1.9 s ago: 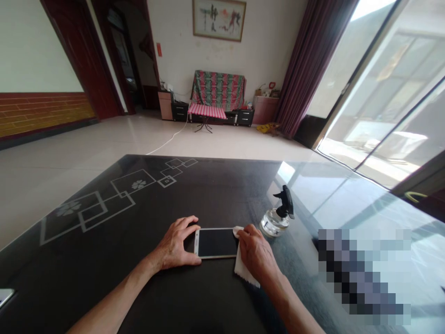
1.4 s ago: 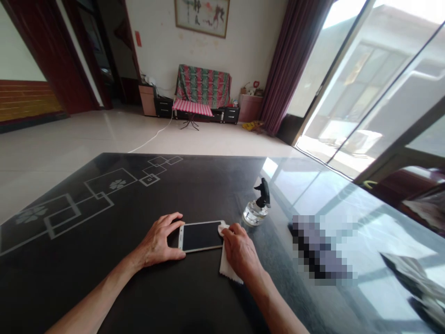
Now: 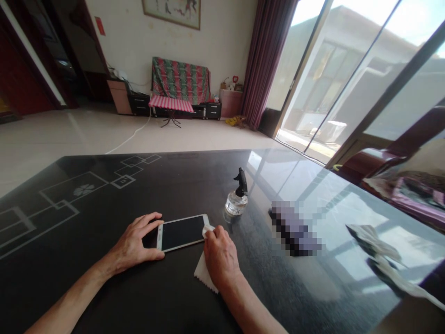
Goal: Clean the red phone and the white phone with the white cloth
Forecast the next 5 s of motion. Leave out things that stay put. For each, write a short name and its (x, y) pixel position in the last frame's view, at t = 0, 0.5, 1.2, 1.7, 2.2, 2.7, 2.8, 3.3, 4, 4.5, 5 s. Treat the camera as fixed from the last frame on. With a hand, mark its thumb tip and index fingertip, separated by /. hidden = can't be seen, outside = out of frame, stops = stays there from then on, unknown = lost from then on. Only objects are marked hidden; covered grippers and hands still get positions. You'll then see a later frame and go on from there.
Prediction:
white phone: (184, 233) (184, 232) (181, 227) (184, 225) (182, 230) (178, 232) (177, 232) (181, 241) stops
white cloth: (204, 264) (186, 276) (196, 257) (211, 248) (206, 259) (202, 247) (202, 248) (193, 257) (181, 245) (185, 260) (184, 257)
left hand: (159, 250)/(164, 224) (161, 252)/(164, 224) (160, 243)/(163, 221) (163, 246)/(166, 221) (161, 249)/(167, 218) (158, 247)/(167, 214) (157, 243)/(167, 215) (159, 230)/(165, 222) (158, 223)/(167, 222) stops
right hand: (209, 238)/(206, 240) (193, 245)/(188, 247) (202, 230)/(199, 235) (211, 223)/(208, 227) (194, 238)/(187, 240) (190, 227)/(181, 229) (190, 228)/(180, 230) (182, 236)/(173, 240) (169, 227)/(163, 232) (176, 244)/(165, 253) (173, 237)/(162, 246)

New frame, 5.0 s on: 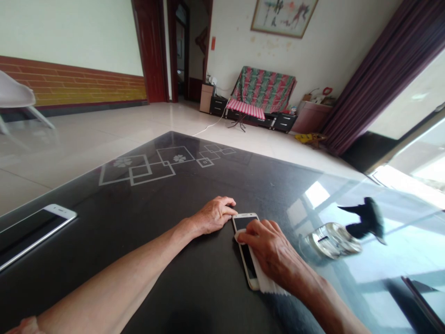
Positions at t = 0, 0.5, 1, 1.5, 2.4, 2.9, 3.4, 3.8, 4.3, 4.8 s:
white phone: (254, 249) (255, 248) (256, 248) (256, 252) (256, 253) (250, 258) stops
white cloth: (264, 272) (279, 308) (281, 310) (261, 252) (264, 243) (271, 257) (281, 269) (279, 284) (276, 275) (273, 286)
left hand: (232, 214)/(240, 218) (230, 215)/(240, 219) (231, 215)/(240, 219) (231, 215)/(240, 219) (237, 231)/(240, 219) stops
right hand: (252, 240)/(238, 242) (271, 286)/(256, 290) (273, 286)/(257, 291) (254, 224)/(241, 223) (258, 215)/(247, 213) (266, 226)/(256, 222) (276, 236)/(262, 231) (278, 250)/(261, 241) (273, 242)/(258, 235) (270, 250)/(256, 242)

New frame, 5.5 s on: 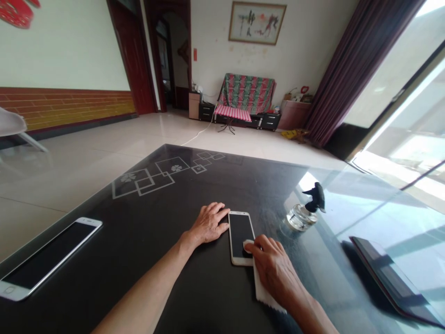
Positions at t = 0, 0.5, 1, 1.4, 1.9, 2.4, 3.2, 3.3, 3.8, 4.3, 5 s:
white cloth: (262, 283) (252, 240) (258, 264) (264, 288) (256, 264) (249, 239) (252, 247) (253, 251) (255, 246) (257, 247) (265, 262)
right hand: (257, 253)/(245, 250) (248, 219)/(239, 217) (253, 236)/(242, 232) (257, 255)/(244, 250) (250, 239)/(239, 235) (243, 219)/(234, 217) (243, 222)/(235, 223) (245, 227)/(237, 228) (244, 223)/(235, 223) (248, 224)/(238, 223) (250, 236)/(243, 238)

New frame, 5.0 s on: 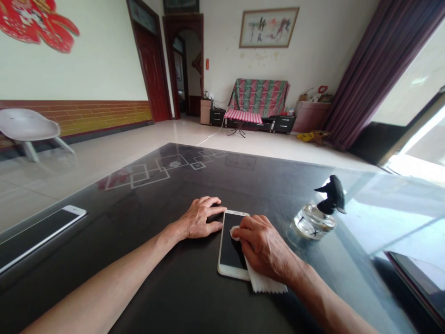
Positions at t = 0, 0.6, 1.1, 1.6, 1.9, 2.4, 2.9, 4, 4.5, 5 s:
white cloth: (259, 272) (247, 241) (250, 243) (249, 244) (251, 261) (244, 251) (248, 249) (245, 265) (240, 249) (242, 241)
left hand: (222, 225)/(228, 210) (223, 226)/(228, 210) (224, 234)/(229, 210) (223, 241)/(229, 209) stops
right hand: (243, 237)/(234, 239) (236, 215)/(227, 215) (238, 217)/(227, 213) (240, 217)/(230, 214) (238, 230)/(227, 233) (235, 224)/(227, 225) (241, 220)/(231, 218) (235, 231)/(225, 233) (235, 219)/(225, 216) (237, 214)/(226, 209)

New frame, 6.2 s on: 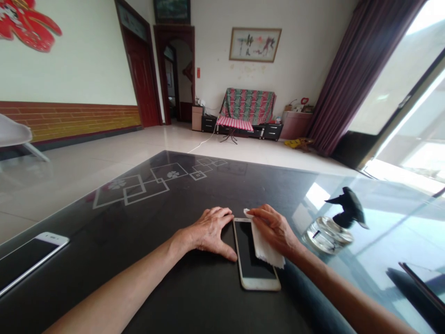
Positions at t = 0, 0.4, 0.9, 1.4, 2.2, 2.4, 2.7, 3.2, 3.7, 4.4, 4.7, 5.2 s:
white phone: (254, 252) (253, 252) (252, 246) (251, 243) (251, 242) (251, 242) (250, 243) (257, 241) (255, 243) (251, 246) stops
white cloth: (264, 245) (285, 274) (279, 270) (290, 284) (304, 310) (303, 310) (291, 306) (301, 307) (295, 307) (277, 310) (282, 309) (281, 310)
left hand: (238, 262)/(236, 217) (240, 294)/(239, 218) (245, 287)/(238, 215) (243, 279)/(237, 211) (241, 277)/(239, 212) (239, 276)/(238, 212) (237, 274)/(239, 212) (239, 276)/(240, 213) (241, 279)/(240, 213) (239, 276)/(240, 213) stops
right hand: (256, 217)/(248, 215) (271, 240)/(259, 235) (265, 238)/(254, 233) (269, 246)/(258, 243) (286, 273)/(268, 273) (283, 274)/(265, 276) (270, 273)/(254, 276) (275, 270)/(262, 276) (270, 261)/(256, 264) (264, 278)/(246, 286) (267, 276)/(253, 286) (263, 275)/(249, 284)

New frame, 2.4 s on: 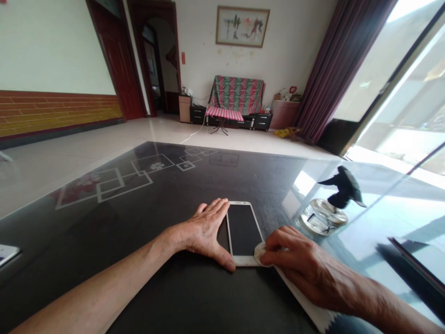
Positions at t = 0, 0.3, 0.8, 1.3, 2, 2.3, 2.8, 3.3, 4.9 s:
white cloth: (302, 300) (290, 297) (301, 297) (295, 297) (276, 304) (280, 302) (280, 303) (298, 306) (289, 319)
right hand: (279, 262)/(261, 266) (266, 263)/(249, 268) (271, 259)/(257, 267) (265, 250)/(251, 255) (260, 269)/(241, 280) (263, 267)/(248, 280) (259, 266)/(243, 278) (274, 266)/(258, 279) (266, 284)/(262, 297)

